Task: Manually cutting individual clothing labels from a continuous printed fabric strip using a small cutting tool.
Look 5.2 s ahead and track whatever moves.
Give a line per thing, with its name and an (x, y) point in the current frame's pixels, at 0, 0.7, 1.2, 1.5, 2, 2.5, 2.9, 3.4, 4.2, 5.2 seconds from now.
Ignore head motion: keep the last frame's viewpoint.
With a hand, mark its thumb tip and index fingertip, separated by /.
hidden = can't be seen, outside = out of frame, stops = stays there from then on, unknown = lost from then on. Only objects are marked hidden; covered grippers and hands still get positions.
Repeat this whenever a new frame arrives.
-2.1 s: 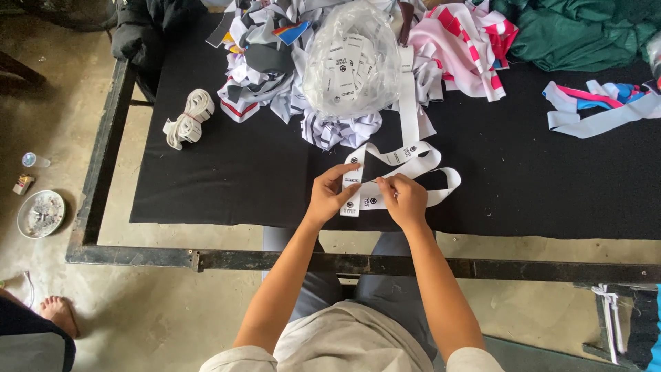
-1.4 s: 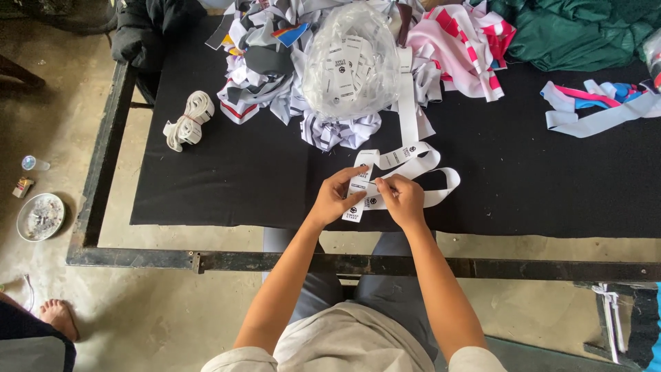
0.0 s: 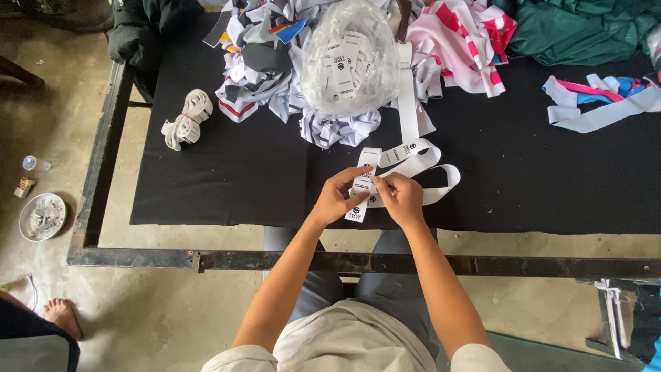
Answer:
long white printed label strip: (415, 165) (414, 166) (415, 166) (415, 165) (416, 165) (416, 164) (416, 165) (415, 164) (417, 163) (383, 177)
small green-handled thread snips: (376, 180) (375, 180) (376, 180) (375, 179) (376, 180) (377, 180) (378, 179) (386, 185) (400, 177) (372, 60)
single white clothing label: hidden hidden hidden hidden hidden hidden (359, 196) (361, 195) (375, 169) (347, 64)
left hand: (368, 197)/(370, 171) (368, 197)/(369, 171) (369, 198)/(371, 171) (369, 198)/(371, 172) (369, 199)/(371, 172) (370, 198)/(371, 171) (366, 192)/(361, 162) (370, 194)/(363, 166) (370, 190)/(367, 174) (362, 185)/(363, 163)
right hand: (374, 178)/(379, 191) (372, 178)/(382, 191) (372, 179)/(379, 189) (371, 178)/(378, 189) (370, 179)/(379, 190) (370, 178)/(380, 190) (378, 178)/(376, 180) (370, 186)/(372, 187) (381, 172)/(386, 180) (362, 69)/(377, 54)

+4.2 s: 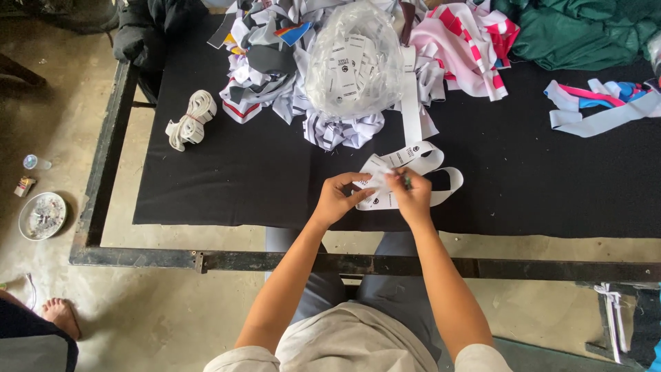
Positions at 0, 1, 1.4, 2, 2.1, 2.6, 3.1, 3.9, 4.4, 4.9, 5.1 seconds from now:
long white printed label strip: (420, 166) (387, 180) (415, 165) (421, 167) (422, 165) (422, 170) (422, 168) (424, 169) (417, 165) stops
small green-handled thread snips: (403, 180) (376, 64) (389, 173) (392, 176) (392, 177) (382, 181) (392, 172) (387, 177) (386, 177) (390, 173) (383, 175)
single white clothing label: (378, 172) (352, 67) hidden hidden hidden hidden hidden hidden hidden hidden hidden
left hand: (373, 193)/(371, 177) (365, 188)/(367, 166) (356, 174)/(368, 162) (363, 185)/(369, 164) (352, 179)/(358, 158) (367, 186)/(366, 179) (366, 183)/(362, 180) (369, 186)/(363, 183) (367, 184)/(365, 186) (362, 178)/(364, 177) (353, 174)/(355, 173)
right hand: (384, 174)/(389, 183) (367, 72)/(382, 58) (377, 166)/(383, 166) (376, 173)/(376, 178) (378, 174)/(378, 180) (368, 181)/(371, 185) (375, 171)/(372, 169) (371, 176)/(372, 175) (368, 179)/(370, 177) (374, 172)/(373, 170) (382, 170)/(372, 173)

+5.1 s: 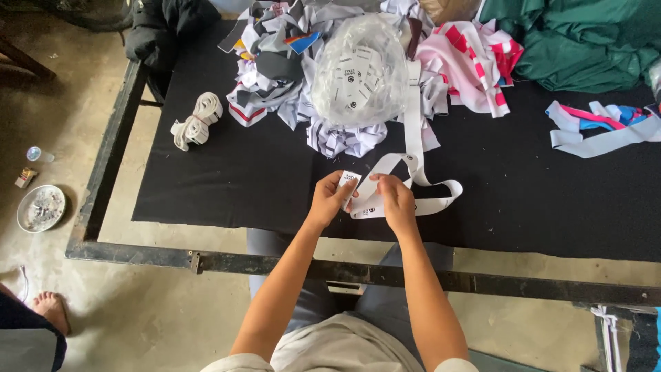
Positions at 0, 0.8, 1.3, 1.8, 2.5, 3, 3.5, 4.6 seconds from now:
right hand: (382, 179)/(372, 182) (372, 184)/(371, 185) stops

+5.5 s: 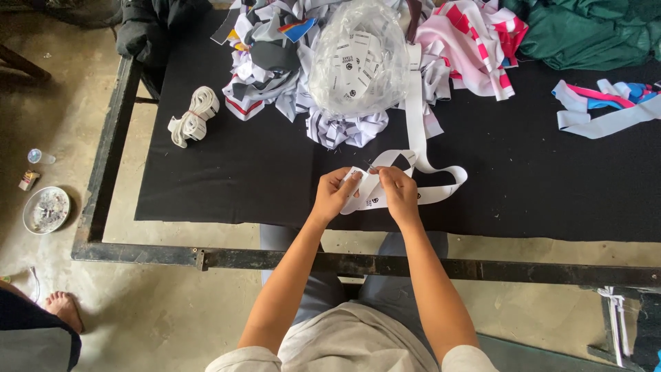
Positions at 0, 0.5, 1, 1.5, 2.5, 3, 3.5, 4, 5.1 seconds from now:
long white printed label strip: (420, 165) (420, 164) (420, 164) (421, 164) (420, 164) (421, 165) (422, 165) (394, 171) (401, 160)
small green-handled thread snips: (378, 172) (377, 179) (376, 178) (377, 179) (375, 177) (377, 179) (385, 175) (463, 164) (411, 173)
left hand: (358, 175)/(365, 177) (360, 176)/(366, 177) (362, 176)/(368, 179) (361, 176)/(367, 178) (362, 177)/(368, 179) (361, 176)/(367, 179) (362, 175)/(366, 174) (328, 161)/(333, 157) (380, 198)/(372, 159)
right hand: (382, 169)/(372, 174) (373, 172)/(371, 177) (373, 173)/(371, 177) (373, 172)/(370, 178) (372, 173)/(373, 177) (374, 173)/(371, 179) (377, 172)/(371, 175) (445, 158)/(444, 161) (394, 169)/(395, 170)

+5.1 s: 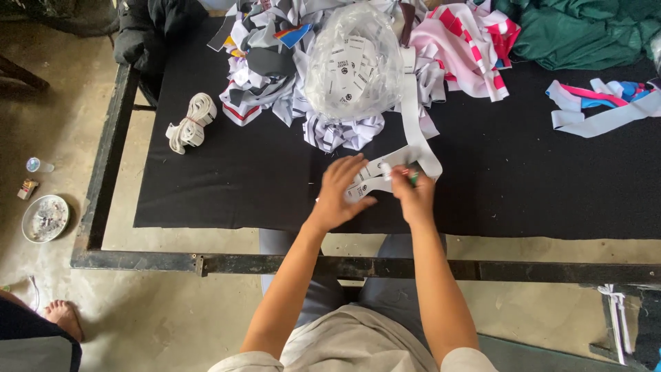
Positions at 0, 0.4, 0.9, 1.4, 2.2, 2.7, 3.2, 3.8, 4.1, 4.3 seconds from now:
long white printed label strip: (398, 162) (403, 191) (411, 191) (396, 185) (393, 194) (392, 184) (389, 174) (377, 174) (374, 185) (365, 191)
small green-handled thread snips: (408, 175) (368, 196) (383, 182) (422, 169) (354, 206) (362, 203) (417, 181) (401, 174) (387, 195) (372, 201)
left hand: (378, 200)/(369, 162) (346, 170)/(343, 167) (364, 203)/(373, 177) (370, 216)/(376, 202) (312, 163)/(314, 150) (312, 163)/(313, 147) (331, 166)/(334, 155) (284, 163)/(268, 158) (313, 161)/(266, 157) (345, 168)/(329, 146)
right hand: (390, 171)/(392, 172) (351, 200)/(350, 200) (364, 186)/(369, 191) (396, 166)/(398, 172) (340, 203)/(328, 194) (349, 196)/(340, 177) (411, 168)/(413, 146) (389, 171)/(395, 169) (379, 177)/(378, 175) (368, 187)/(360, 184)

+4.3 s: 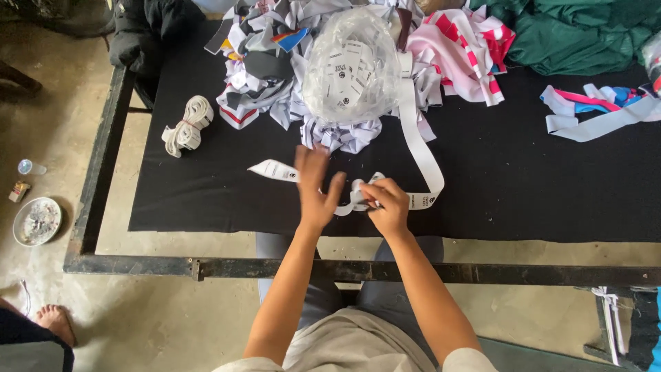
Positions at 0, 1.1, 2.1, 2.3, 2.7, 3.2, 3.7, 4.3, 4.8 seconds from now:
long white printed label strip: (364, 193) (392, 209) (379, 181) (384, 179) (390, 174) (404, 171) stops
small green-handled thread snips: (371, 203) (358, 230) (365, 210) (368, 210) (429, 184) (447, 182) (380, 196) (383, 195) (416, 190)
left hand: (343, 170)/(328, 147) (357, 193)/(365, 190) (338, 172)/(341, 166) (350, 180)/(348, 163) (350, 182)/(346, 164) (345, 176)/(342, 164) (334, 169)/(329, 154) (358, 186)/(349, 155) (366, 201)/(363, 164)
right hand: (366, 189)/(359, 186) (344, 213)/(340, 199) (354, 201)/(348, 178) (356, 196)/(352, 171) (419, 172)/(416, 154) (447, 170)/(446, 157) (366, 188)/(354, 174) (371, 183)/(368, 158) (410, 172)/(408, 152)

